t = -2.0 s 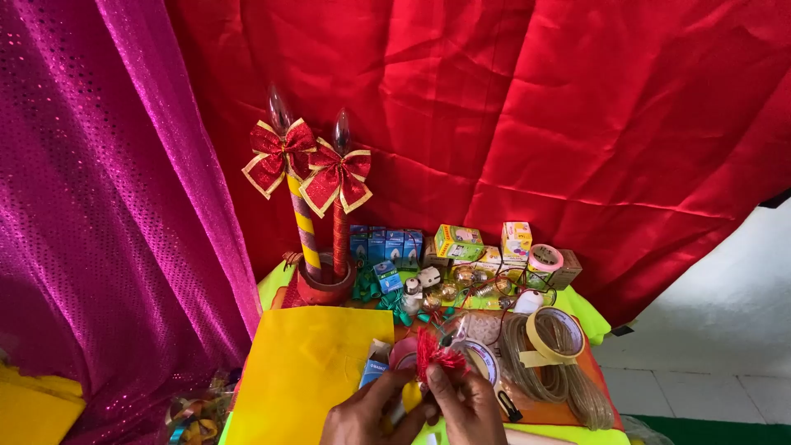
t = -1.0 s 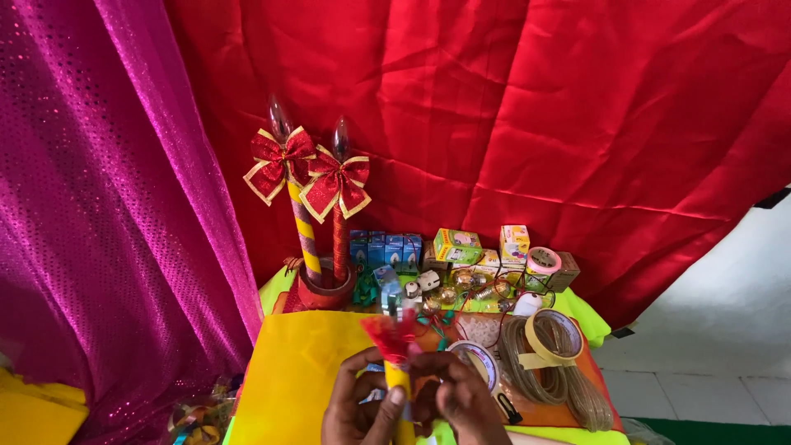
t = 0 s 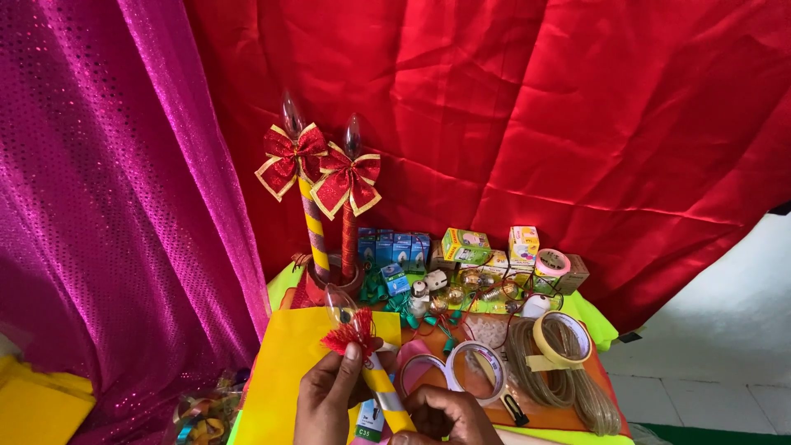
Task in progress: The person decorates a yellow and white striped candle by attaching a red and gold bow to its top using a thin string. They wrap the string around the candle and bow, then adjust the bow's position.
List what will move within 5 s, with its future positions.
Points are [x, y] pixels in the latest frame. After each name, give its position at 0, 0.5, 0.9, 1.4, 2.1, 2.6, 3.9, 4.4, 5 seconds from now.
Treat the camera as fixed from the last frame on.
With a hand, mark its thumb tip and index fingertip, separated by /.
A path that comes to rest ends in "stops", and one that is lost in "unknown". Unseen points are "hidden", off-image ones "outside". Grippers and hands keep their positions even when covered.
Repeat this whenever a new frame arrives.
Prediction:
yellow and white striped candle with red fringe: [381, 387] [383, 388] [387, 381] [314, 344] [323, 344] [313, 341] [296, 334] [297, 333] [304, 317]
red and gold bow: hidden hidden hidden hidden hidden hidden hidden [346, 315] [420, 299]
open blue light bulb box: [370, 418] [370, 418] [370, 418] [370, 418] [386, 369] [436, 338] [438, 350] stops
yellow sheet: [294, 373] [294, 373] [294, 373] [294, 373] [294, 373] [294, 373] [321, 391] [328, 388] [303, 384]
pink ribbon: [412, 360] [412, 360] [412, 360] [412, 360] [374, 429] [376, 422] [395, 429] stops
left hand: [352, 348]/[378, 345] [353, 347]/[381, 346] [351, 350]/[386, 345] [312, 328]/[332, 321] [316, 320]/[342, 319] [314, 320]/[334, 318] [318, 356]/[295, 337] [317, 369]/[286, 327] [333, 336]/[318, 337]
right hand: [401, 436]/[400, 419] [402, 438]/[404, 427] [411, 427]/[405, 420] [428, 376]/[430, 371] [380, 415]/[391, 372] [392, 425]/[390, 395] [375, 351]/[377, 335] [369, 333]/[353, 307] [431, 316]/[431, 304]

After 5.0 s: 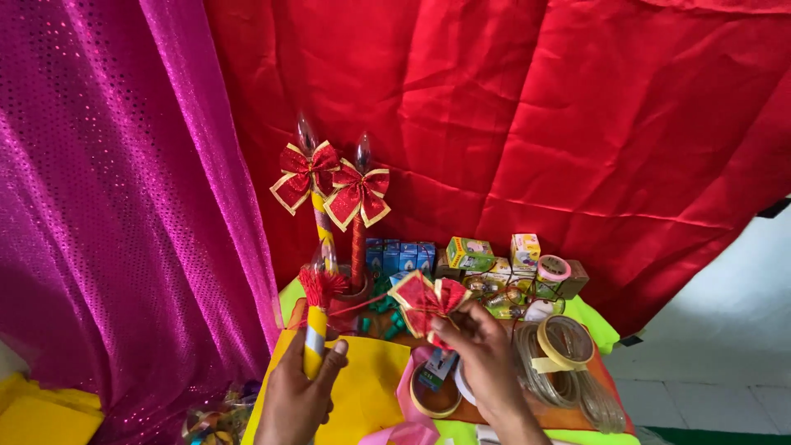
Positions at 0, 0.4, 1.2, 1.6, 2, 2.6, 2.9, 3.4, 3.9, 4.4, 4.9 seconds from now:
yellow and white striped candle with red fringe: [316, 325] [377, 348] [338, 328] [369, 348] [389, 359] [382, 354] [388, 360] [386, 361] [382, 361] [378, 355] [385, 362]
red and gold bow: [428, 304] [433, 371] [547, 301] [461, 338] [440, 349] [432, 383] [431, 394] [431, 392] [430, 398] [446, 385] [449, 384]
thin red string: [361, 305] [408, 316] [487, 333] [491, 332] stops
left hand: [345, 342]/[330, 344] [395, 384]/[398, 353] [366, 330]/[357, 335] [400, 361]/[389, 334] [427, 390]/[419, 343] [417, 383]/[408, 379] [420, 388]/[414, 382] [420, 384]/[415, 378] [416, 383]/[418, 376] [359, 345]/[391, 365] [367, 345]/[410, 380]
right hand: [439, 320]/[438, 309] [454, 375]/[452, 353] [549, 320]/[553, 311] [470, 354]/[479, 334] [423, 391]/[437, 355] [446, 377]/[444, 360] [437, 383]/[431, 367] [439, 381]/[430, 366] [439, 377]/[429, 371] [461, 363]/[452, 356] [463, 360]/[456, 354]

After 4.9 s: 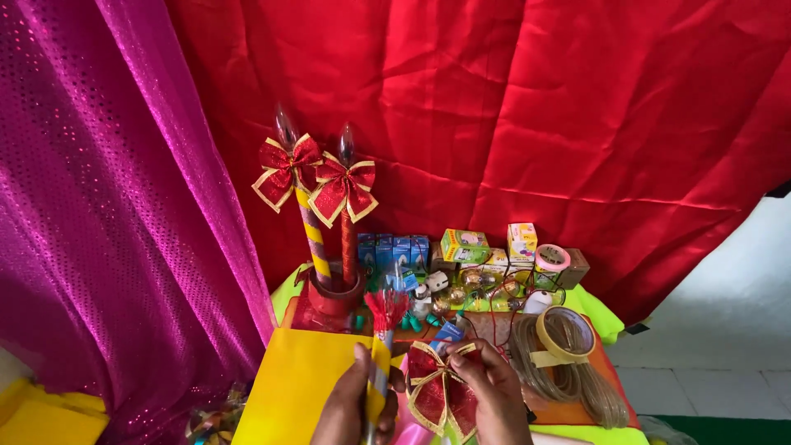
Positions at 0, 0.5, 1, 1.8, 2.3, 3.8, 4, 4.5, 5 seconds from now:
yellow and white striped candle with red fringe: [379, 361] [379, 360] [334, 352] [366, 351] [359, 350] [374, 371] [366, 361] [380, 361] [365, 363]
red and gold bow: [442, 383] [421, 387] [387, 366] [407, 370] [417, 410] stops
white double-sided tape roll: [484, 368] [484, 368] [484, 368] [474, 344] [484, 342] [426, 370] [421, 373] [428, 357] [421, 355]
left hand: [360, 344]/[406, 378] [410, 382]/[413, 373] [365, 354]/[368, 355] [395, 372]/[388, 364] [383, 359]/[370, 340] [407, 379]/[393, 350] [407, 376]/[395, 336] [414, 373]/[410, 364] [401, 381]/[400, 370]
right hand: [460, 357]/[453, 350] [435, 377]/[432, 359] [505, 338]/[507, 330] [517, 355]/[499, 336] [482, 351]/[479, 340] [415, 396]/[432, 353] [416, 397]/[434, 353] [419, 386]/[434, 342] [408, 394]/[422, 359]

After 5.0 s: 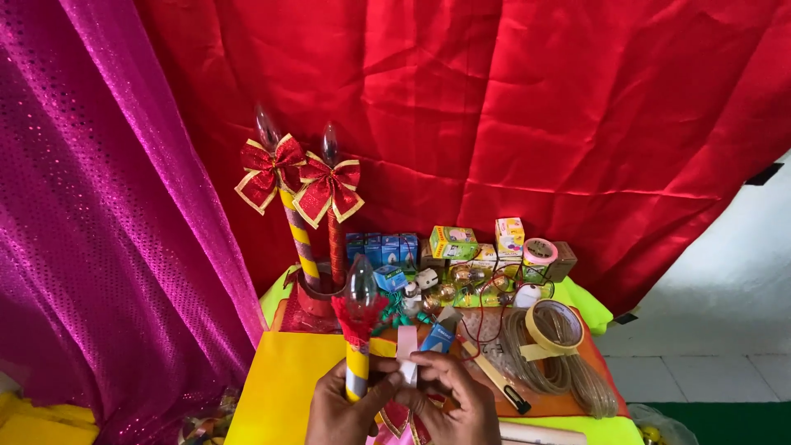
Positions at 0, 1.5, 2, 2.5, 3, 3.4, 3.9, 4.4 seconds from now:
yellow and white striped candle with red fringe: [357, 363] [342, 355] [337, 352] [337, 355] [341, 359] [349, 362] [341, 364] [338, 364]
white double-sided tape roll: [408, 355] [390, 357] [379, 351] stops
cream and black utility knife: [496, 377] [478, 356] [505, 368] [503, 361] [455, 375] [444, 376] [439, 375] [437, 374]
left hand: [394, 380]/[393, 369] [382, 357]/[375, 359] [371, 356]/[368, 349] [373, 351]/[369, 346] [377, 355]/[369, 341] [387, 362]/[375, 344] stops
right hand: [401, 392]/[414, 357] [473, 377]/[485, 352] [515, 381]/[525, 367] [502, 371]/[510, 355] [450, 386]/[455, 368] [439, 389]/[445, 368] stops

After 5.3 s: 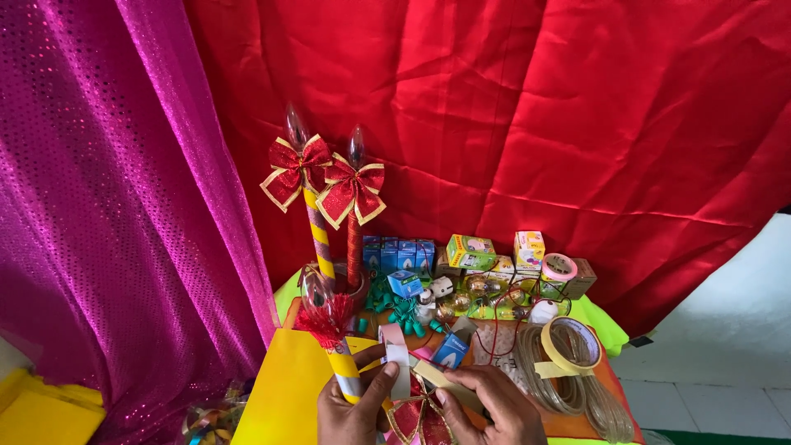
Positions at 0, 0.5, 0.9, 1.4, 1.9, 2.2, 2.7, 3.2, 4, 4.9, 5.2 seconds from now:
yellow and white striped candle with red fringe: [342, 366] [341, 366] [329, 362] [332, 360] [343, 362] [363, 364] [352, 359] [360, 358] [379, 366] [399, 373] [377, 364]
red and gold bow: [421, 414] [421, 414] [421, 414] [421, 414] [421, 414] [421, 414] [421, 414] [421, 414] [421, 414] [429, 415] [430, 399]
white double-sided tape roll: [394, 358] [392, 358] [382, 354] [382, 355] [392, 361] [411, 370] [488, 337] [558, 334] stops
cream and black utility knife: [450, 384] [450, 385] [497, 351] [504, 360] [496, 363] [496, 360] stops
left hand: [393, 363]/[381, 354] [390, 361]/[378, 352] [374, 353]/[366, 348] [373, 351]/[366, 347] [384, 357]/[379, 353] [400, 365]/[398, 352] [384, 360]/[383, 354] [398, 365]/[390, 350] [425, 394]/[407, 349] [408, 400]/[397, 358] [404, 388]/[399, 380]
right hand: [444, 395]/[450, 371] [446, 395]/[452, 371] [493, 356]/[504, 341] [499, 361]/[514, 351] [499, 365]/[506, 360] [455, 370]/[456, 361] [501, 360]/[504, 341] [527, 353]/[530, 341] [442, 387]/[441, 384] [450, 374]/[445, 371] [470, 364]/[465, 362]

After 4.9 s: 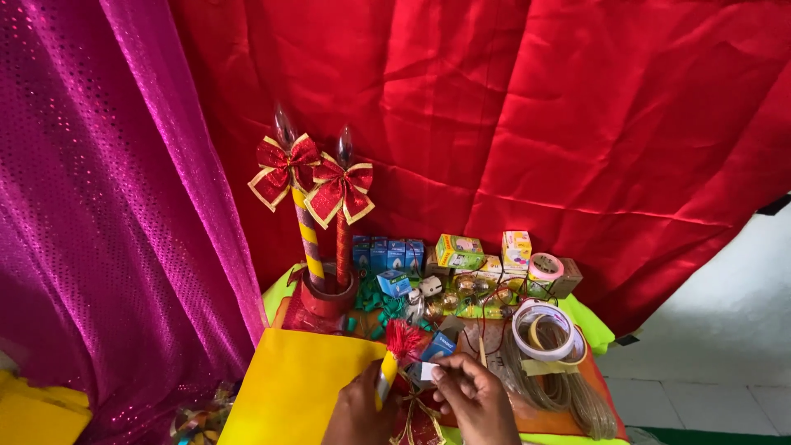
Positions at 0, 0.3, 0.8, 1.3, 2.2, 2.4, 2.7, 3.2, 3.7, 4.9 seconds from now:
yellow and white striped candle with red fringe: [388, 371] [366, 363] [359, 362] [351, 361] [360, 365] [363, 368] [371, 372] stops
red and gold bow: [417, 412] [417, 396] [411, 388] [405, 383] [408, 385] [405, 402] [405, 408] stops
left hand: [397, 398]/[386, 357] [393, 386]/[388, 378] [381, 382]/[381, 380] [382, 374]/[375, 369] [392, 380]/[390, 374] [394, 382]/[390, 362] [399, 389]/[396, 369] [402, 392]/[401, 373] stops
right hand: [438, 371]/[434, 369] [457, 361]/[453, 359] [442, 386]/[436, 369] [442, 394]/[431, 369] [439, 381]/[436, 374] [429, 390]/[429, 386] [420, 397]/[424, 384] [427, 395]/[436, 388] [426, 398]/[437, 388] [420, 396]/[434, 370]

